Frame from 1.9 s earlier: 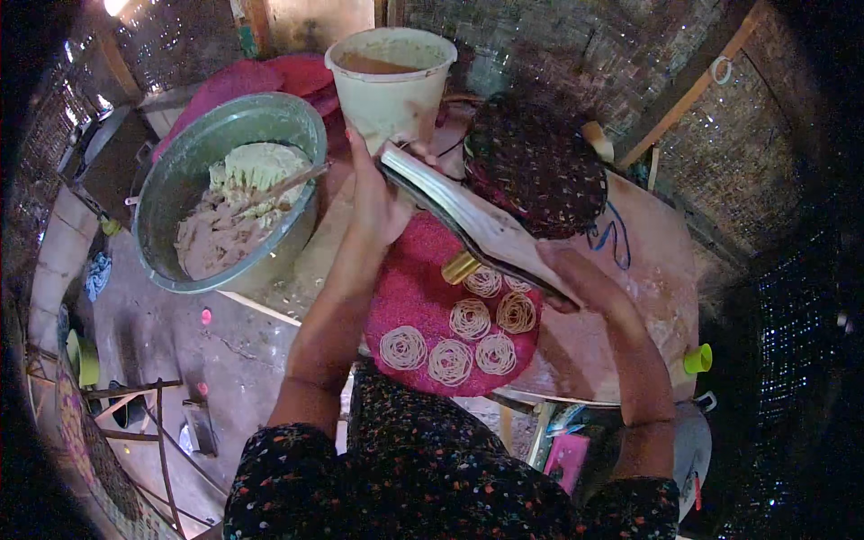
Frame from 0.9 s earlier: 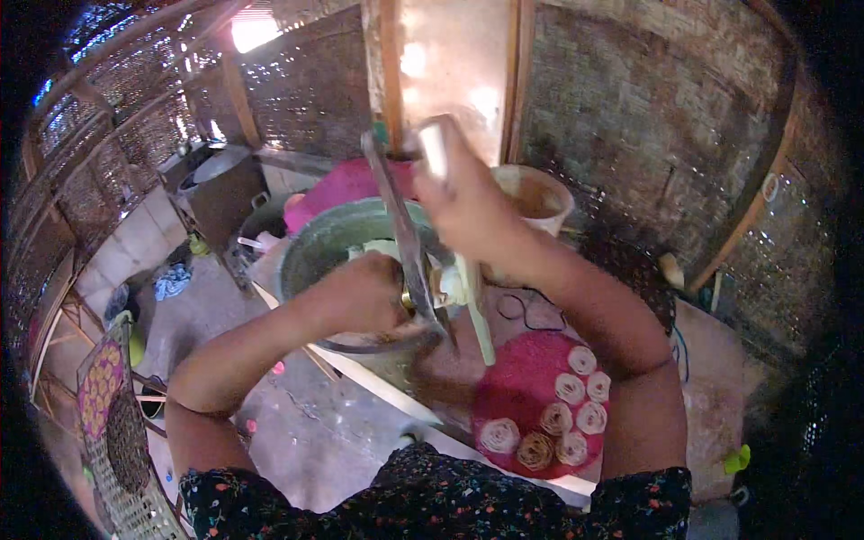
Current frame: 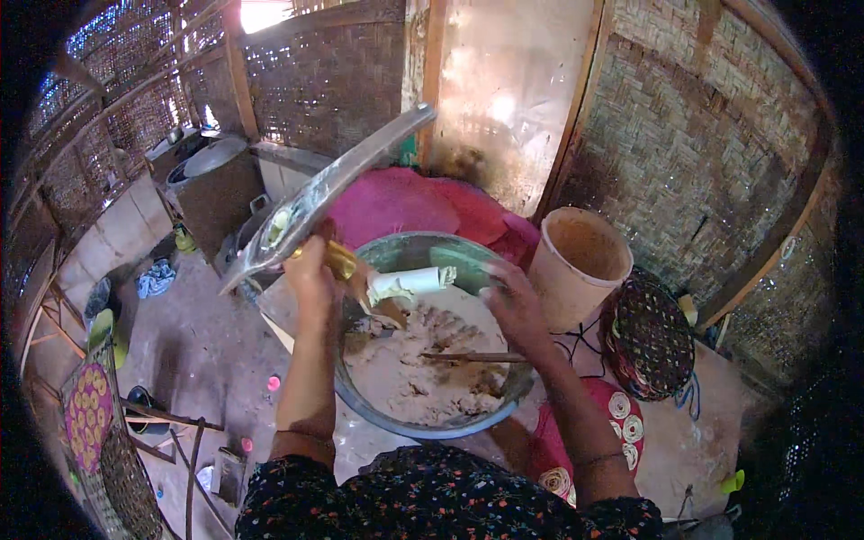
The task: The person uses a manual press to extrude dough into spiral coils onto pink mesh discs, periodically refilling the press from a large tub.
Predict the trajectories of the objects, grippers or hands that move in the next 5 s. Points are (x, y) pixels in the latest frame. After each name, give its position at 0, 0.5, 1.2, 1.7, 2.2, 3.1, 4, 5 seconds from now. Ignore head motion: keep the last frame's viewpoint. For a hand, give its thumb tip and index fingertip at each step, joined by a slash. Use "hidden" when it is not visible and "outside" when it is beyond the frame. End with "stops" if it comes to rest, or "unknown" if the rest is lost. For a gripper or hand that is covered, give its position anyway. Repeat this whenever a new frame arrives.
dark wooden press body with brass cylinder: (304, 223) (310, 227) (337, 229) (341, 241) (338, 250) (339, 181) (378, 243) (383, 237)
light wooden plunger with white piston: (381, 288) (378, 283) (386, 255) (398, 251) hidden hidden (291, 249) (305, 244)
wooden dough spatula: (473, 358) (473, 358) (480, 360) (444, 383) (440, 370) (536, 353) (474, 250) (505, 244)
left hand: (315, 237)/(314, 215) (323, 230)/(325, 220) (370, 233)/(370, 225) (371, 239)/(370, 229) (366, 239)/(364, 227) (371, 205)/(367, 178) (405, 258)/(403, 210) (405, 261)/(396, 208)
right hand: (479, 298)/(487, 270) (443, 309)/(448, 290) (511, 362)/(504, 348) (464, 388)/(443, 365) (461, 367)/(440, 351) (564, 354)/(548, 348) (557, 297)/(551, 267) (578, 307)/(561, 269)

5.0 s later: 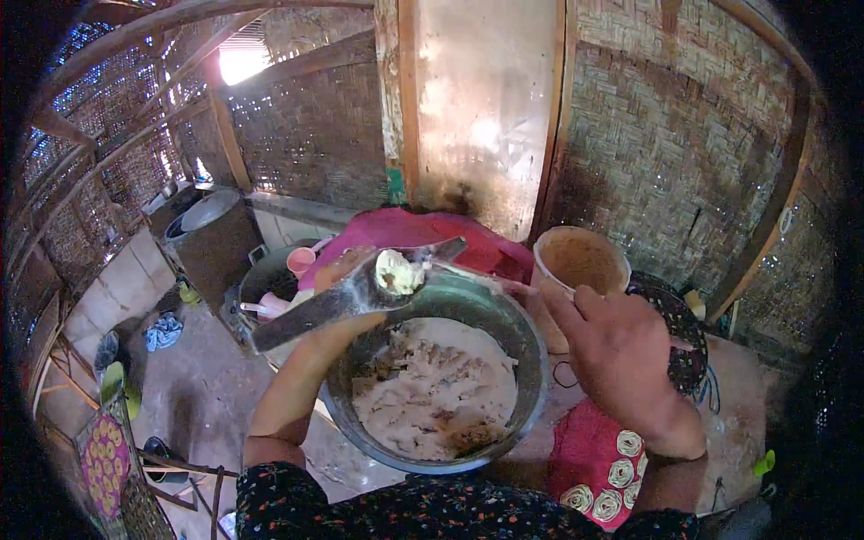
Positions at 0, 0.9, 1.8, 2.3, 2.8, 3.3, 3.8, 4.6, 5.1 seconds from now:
dark wooden press body with brass cylinder: (378, 283) (379, 254) (517, 405) (602, 488) (643, 455) (618, 452) (628, 450) (626, 458) (630, 529)
light wooden plunger with white piston: (304, 297) (307, 315) (661, 369) (648, 465) (665, 444) (635, 433) (645, 430) (645, 453) outside
wooden dough spatula: (493, 281) (454, 335) (483, 370) (496, 384) stops
left hand: (402, 305)/(387, 255) (405, 270)/(392, 237) (525, 411)/(512, 375) (615, 519)/(613, 496) (666, 386)/(630, 359) (600, 376)/(601, 378) (615, 369)/(612, 369) (640, 404)/(619, 399) outside
right hand: (570, 334)/(549, 300) (499, 359)/(493, 337) (666, 403)/(647, 385) (657, 502)/(667, 453) (674, 479)/(661, 469) (655, 457)/(641, 470) (663, 458)/(654, 473) (662, 466)/(644, 463) (622, 520)/(615, 531)

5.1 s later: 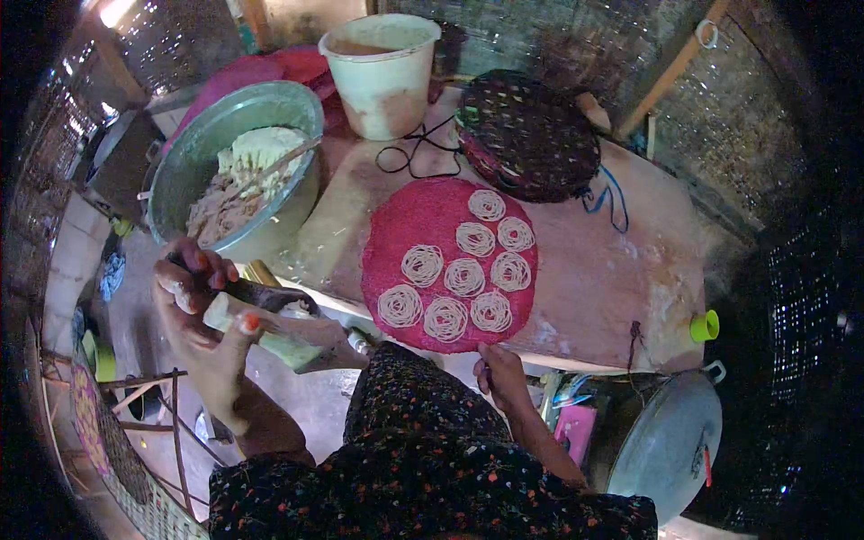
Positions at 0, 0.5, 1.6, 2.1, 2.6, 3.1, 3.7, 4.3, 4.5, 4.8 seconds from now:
dark wooden press body with brass cylinder: (270, 297) (294, 305) (511, 314) (504, 317) (505, 316) (476, 293) (457, 283) (459, 274) (439, 273) (478, 245)
light wooden plunger with white piston: (290, 337) (309, 351) (540, 297) (533, 295) (533, 298) (504, 269) (476, 260) (477, 253) (452, 255) (497, 225)
pink mesh disc with dough coils: (450, 266) (492, 277) (500, 278) stops
left hand: (254, 324)/(187, 287) (274, 338)/(204, 287) (454, 185)/(496, 193) (430, 181)/(463, 193) (428, 184)/(457, 202) (399, 165)/(436, 166) (366, 173)/(393, 184) (365, 176)/(389, 187) (353, 173)/(376, 185) (392, 154)/(419, 160)
right hand: (482, 348)/(478, 364) (574, 311)/(579, 312) (580, 326)/(547, 359) (578, 327)/(560, 374) (570, 331)/(560, 374) (540, 299)/(523, 340) (517, 281)/(520, 325) (510, 272)/(517, 304) (489, 272)/(499, 300) (536, 247)/(537, 276)

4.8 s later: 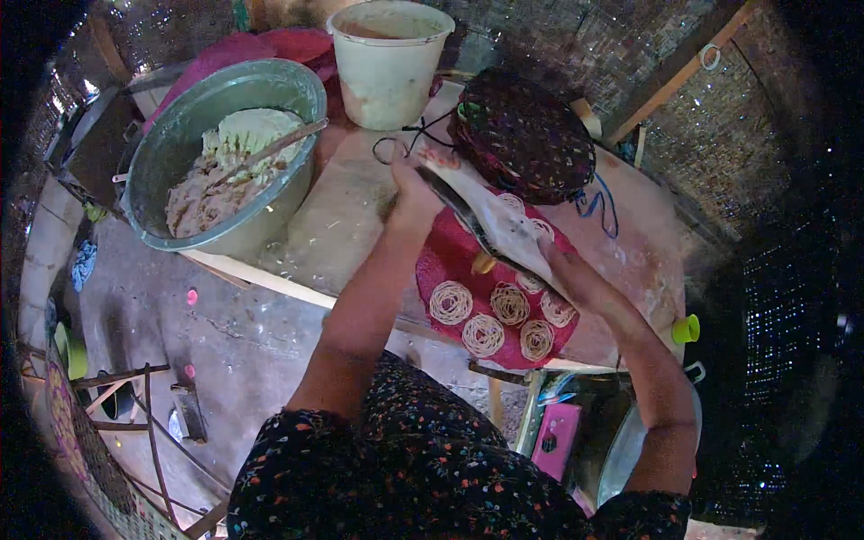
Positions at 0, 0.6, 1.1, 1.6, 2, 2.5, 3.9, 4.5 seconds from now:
dark wooden press body with brass cylinder: (485, 246) (497, 244) (496, 249) (477, 240) (411, 239) (296, 239) (120, 44) (122, 49)
light wooden plunger with white piston: (505, 227) (516, 228) (513, 235) (495, 220) (388, 329) (113, 256) (151, 104) (169, 86)
wooden dough spatula: (275, 148) (275, 148) (275, 148) (275, 148) (275, 148) (275, 148) (221, 100) (150, 105)
left hand: (399, 145)/(428, 154) (412, 139)/(432, 155) (419, 150)/(437, 163) (359, 130)/(398, 139) (395, 347)/(400, 328) (271, 276)/(287, 253) (121, 47)/(132, 51) (123, 48)/(133, 48)
right hand: (543, 251)/(539, 279) (547, 258)/(551, 261) (550, 250)/(553, 280) (543, 237)/(533, 269) (475, 317)/(489, 301) (138, 273)/(77, 190) (282, 91)/(278, 84) (204, 95)/(188, 88)

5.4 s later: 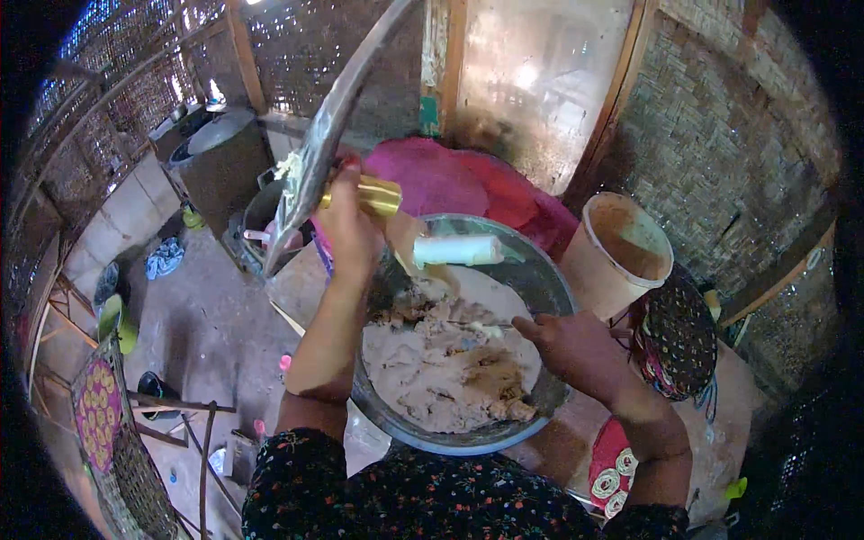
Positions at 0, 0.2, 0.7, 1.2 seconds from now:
dark wooden press body with brass cylinder: (317, 169) (339, 178) (372, 202) (439, 179)
light wooden plunger with white piston: (429, 252) (425, 230) (443, 225) (282, 228)
wooden dough spatula: (486, 325) (463, 332) (506, 338) (574, 343)
left hand: (347, 170)/(359, 160) (367, 185)/(366, 168) (414, 187)/(401, 159) (459, 192)/(455, 138)
right hand: (545, 340)/(525, 320) (515, 342)/(498, 327) (467, 385)/(446, 369) (612, 358)/(589, 352)

